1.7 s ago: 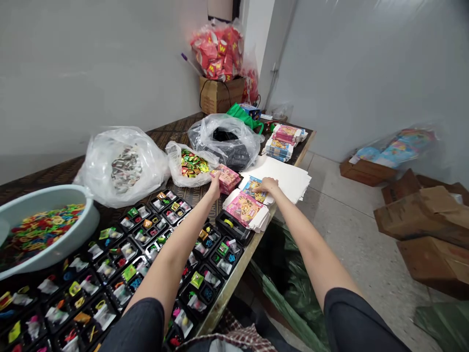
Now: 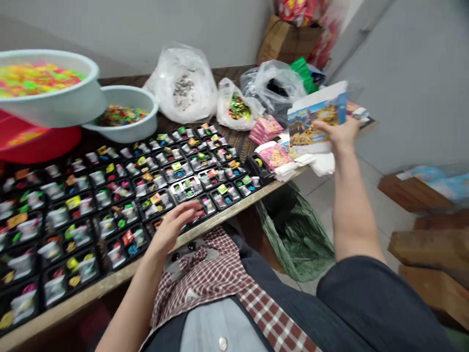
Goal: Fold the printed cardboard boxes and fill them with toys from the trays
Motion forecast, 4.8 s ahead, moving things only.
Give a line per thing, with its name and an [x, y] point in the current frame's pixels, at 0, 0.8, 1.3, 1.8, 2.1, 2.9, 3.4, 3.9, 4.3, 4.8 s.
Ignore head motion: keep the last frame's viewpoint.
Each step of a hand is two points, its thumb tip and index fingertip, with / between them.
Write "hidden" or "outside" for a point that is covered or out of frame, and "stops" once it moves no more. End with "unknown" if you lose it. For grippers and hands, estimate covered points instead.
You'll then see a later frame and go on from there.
blue printed cardboard box: hidden [222, 178] [219, 186] [160, 215] [181, 222] [192, 221] [215, 234] [221, 235] [217, 236] [215, 237]
stack of flat blue printed boxes: hidden [34, 232] [37, 226] [39, 220] stops
left hand: [200, 206]/[201, 201] [36, 232]/[19, 231] unknown

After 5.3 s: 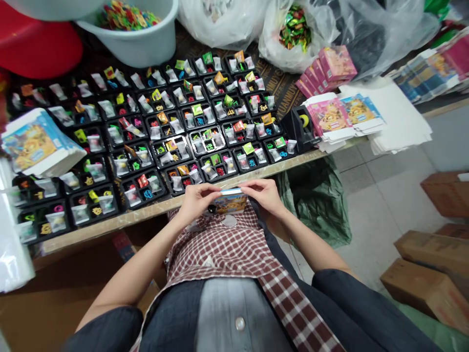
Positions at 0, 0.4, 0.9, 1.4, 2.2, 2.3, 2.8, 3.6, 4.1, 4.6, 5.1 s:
blue printed cardboard box: [231, 199] [229, 201] [246, 173] [247, 167] [256, 166] [256, 165] [259, 165] [259, 165] [214, 217] [185, 197] [176, 192]
left hand: [222, 192]/[222, 191] [221, 199]/[223, 201] [236, 177]/[252, 168] [242, 167]/[259, 160] [247, 168]/[265, 164] [247, 167]/[264, 163] [246, 168]/[267, 156] [257, 161]/[257, 163] [201, 197]/[212, 186] [195, 211]/[180, 168] [188, 200]/[180, 166]
right hand: [240, 190]/[240, 188] [241, 198]/[239, 193] [312, 149]/[315, 141] [310, 136]/[310, 138] [318, 144]/[317, 148] [315, 146]/[315, 149] [299, 161]/[288, 163] [283, 171]/[271, 176] [238, 192]/[224, 194] [227, 176]/[211, 155] [227, 177]/[205, 152]

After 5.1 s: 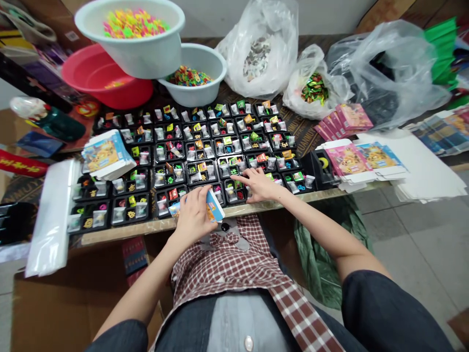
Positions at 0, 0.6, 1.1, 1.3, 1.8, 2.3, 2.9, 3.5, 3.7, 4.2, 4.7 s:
blue printed cardboard box: [204, 207] [206, 204] [213, 204] [216, 202] [221, 193] [248, 184] [243, 187] [246, 192] [244, 192] [249, 192] [250, 194]
black plastic tray of toys: [235, 191] [235, 190] [238, 198] [241, 197] [245, 188] hidden hidden hidden hidden hidden hidden
left hand: [212, 216]/[212, 186] [219, 214]/[210, 182] [229, 218]/[218, 181] [230, 213]/[221, 178] [235, 203]/[224, 170] [251, 170]/[256, 167] [236, 177]/[235, 171] [243, 189]/[241, 189] [243, 190]/[242, 188] [245, 188]/[245, 193] [246, 193]/[247, 193]
right hand: [246, 200]/[230, 176] [247, 199]/[231, 174] [242, 209]/[221, 181] [241, 209]/[221, 179] [248, 185]/[244, 164] [273, 156]/[253, 158] [258, 166]/[247, 167] [263, 180]/[254, 186] [253, 186]/[252, 183] [256, 185]/[257, 185] [258, 192]/[254, 191]

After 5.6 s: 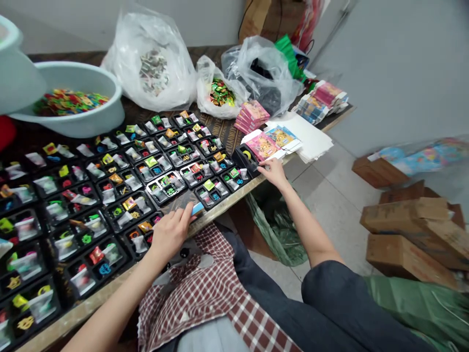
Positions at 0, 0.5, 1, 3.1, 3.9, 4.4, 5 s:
blue printed cardboard box: [191, 212] [190, 211] [191, 214] hidden [229, 134] stops
blue printed cardboard box: hidden hidden hidden outside [154, 214] [185, 224] [173, 212]
left hand: [192, 214]/[191, 203] [185, 217]/[193, 199] [186, 216]/[190, 204] outside [149, 238]/[137, 242] [187, 239]/[183, 231] [178, 221]/[180, 216]
right hand: [259, 165]/[258, 164] [265, 165]/[264, 168] [261, 173]/[258, 176] unknown

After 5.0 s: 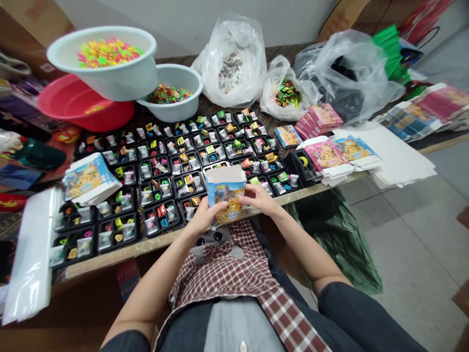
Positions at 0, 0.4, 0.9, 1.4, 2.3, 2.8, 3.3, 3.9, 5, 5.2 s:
blue printed cardboard box: [226, 195] [230, 190] [231, 194] [230, 194] [234, 196] [235, 199] [238, 197] [239, 196] [243, 195] [244, 195]
left hand: [231, 203]/[230, 200] [216, 179]/[223, 181] [221, 188]/[222, 184] [227, 189]/[224, 187] [226, 192]/[227, 194] [227, 203]/[232, 200] [230, 198]/[247, 190] [231, 200]/[250, 191] [231, 201]/[242, 194] [237, 200]/[243, 196]
right hand: [237, 198]/[231, 191] [232, 193]/[233, 189] [244, 185]/[241, 183] [238, 188]/[238, 188] [242, 189]/[239, 190] [246, 197]/[240, 193] [319, 172]/[319, 169] [322, 175]/[322, 178] [249, 199]/[238, 201] [249, 197]/[238, 202]

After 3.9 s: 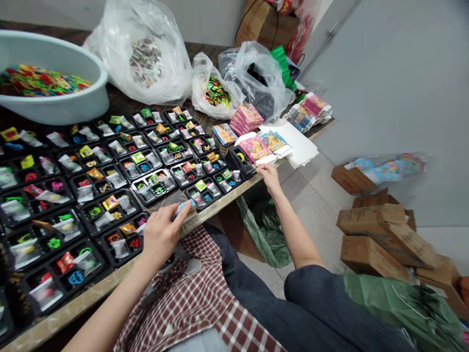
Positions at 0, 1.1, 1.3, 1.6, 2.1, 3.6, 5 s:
blue printed cardboard box: [181, 210] [185, 209] [186, 208] [176, 211] [175, 229] [105, 277] [155, 218]
black plastic tray of toys: [126, 240] [126, 240] [126, 240] [126, 240] [126, 240] [147, 223] hidden
left hand: [172, 217]/[192, 202] [172, 219]/[183, 207] [180, 215]/[187, 209] [171, 206]/[172, 205] [153, 265]/[151, 234] [125, 282]/[88, 250] [166, 232]/[155, 198]
right hand: [256, 169]/[257, 171] [191, 212]/[180, 218] [191, 210]/[180, 218] [193, 210]/[198, 210] [198, 211]/[197, 218] [164, 231]/[133, 212] [162, 196]/[155, 196]

